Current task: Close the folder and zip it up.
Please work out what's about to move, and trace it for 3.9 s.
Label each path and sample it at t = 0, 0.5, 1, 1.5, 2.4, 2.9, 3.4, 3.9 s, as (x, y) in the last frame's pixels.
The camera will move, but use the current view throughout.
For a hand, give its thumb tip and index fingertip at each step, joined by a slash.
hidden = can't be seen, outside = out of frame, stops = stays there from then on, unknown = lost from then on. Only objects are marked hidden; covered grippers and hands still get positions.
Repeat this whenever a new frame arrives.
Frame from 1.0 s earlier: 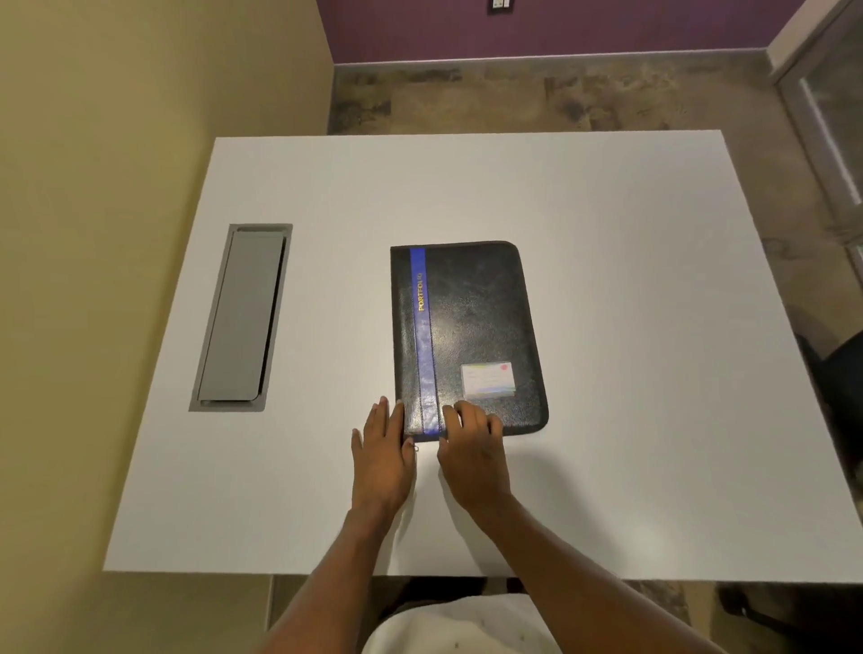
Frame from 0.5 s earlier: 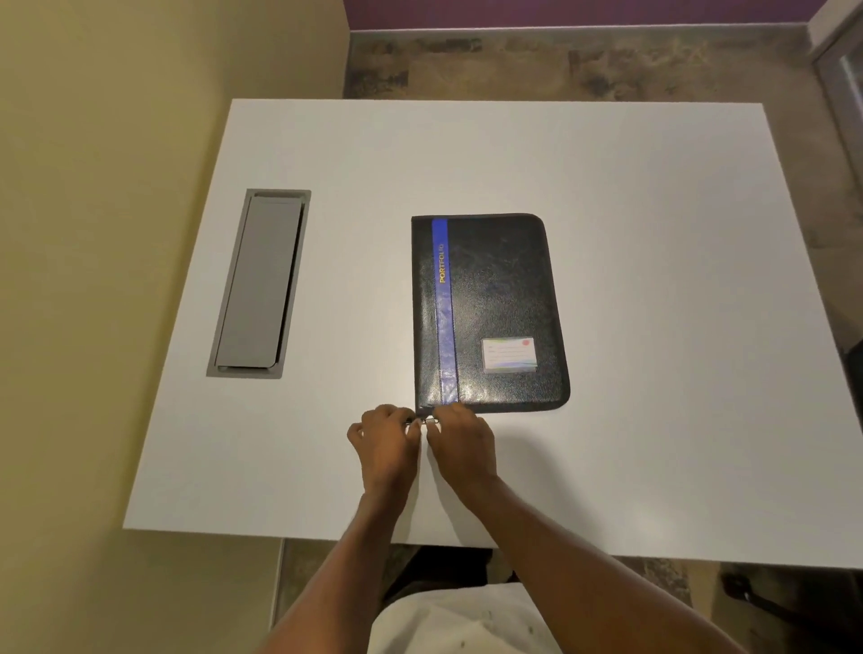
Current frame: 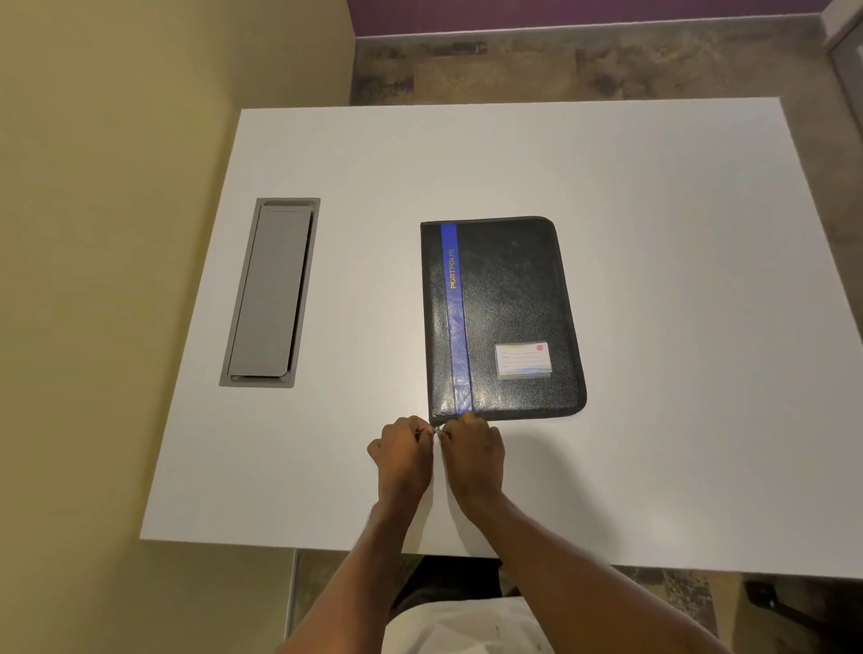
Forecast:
left hand: (419, 429)/(430, 437) (421, 427)/(430, 440) (420, 430)/(423, 440) (539, 433)/(564, 376) (557, 428)/(580, 373) (555, 420)/(578, 374) (564, 421)/(570, 392) (557, 250)/(530, 210)
right hand: (452, 432)/(446, 440) (467, 434)/(470, 440) (558, 425)/(559, 435) (586, 422)/(583, 432) (604, 381)/(603, 385) (583, 299)/(588, 304) (571, 238)/(575, 241) (568, 240)/(576, 244)

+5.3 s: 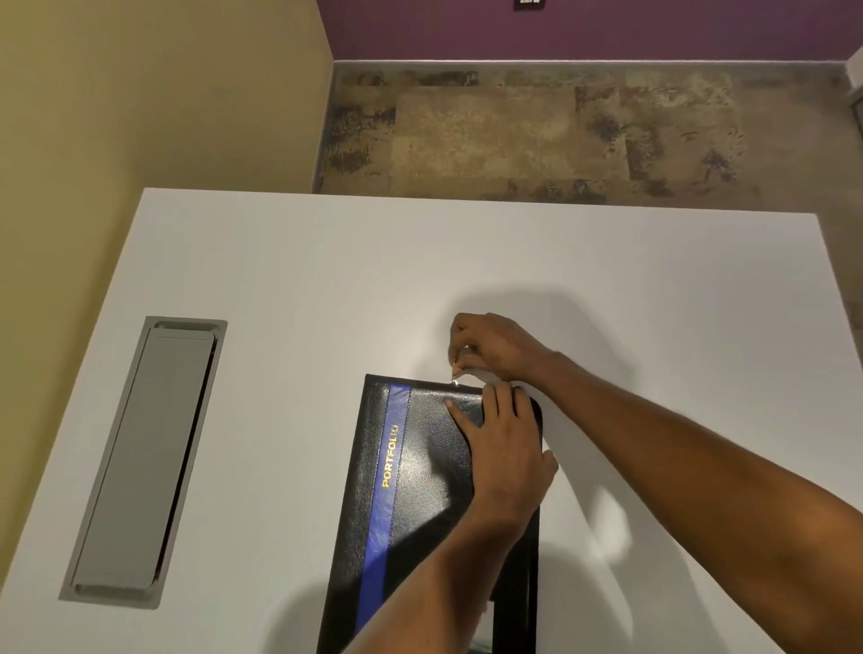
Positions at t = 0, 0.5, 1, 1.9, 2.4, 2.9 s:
black zip portfolio folder with blue stripe: (440, 518) (436, 518) (433, 531) (438, 546) (390, 461) (349, 373)
right hand: (453, 369)/(459, 367) (388, 365)/(394, 361) (437, 364)/(435, 336) (492, 576)/(524, 545) (448, 483)/(480, 450) (404, 387)/(435, 359)

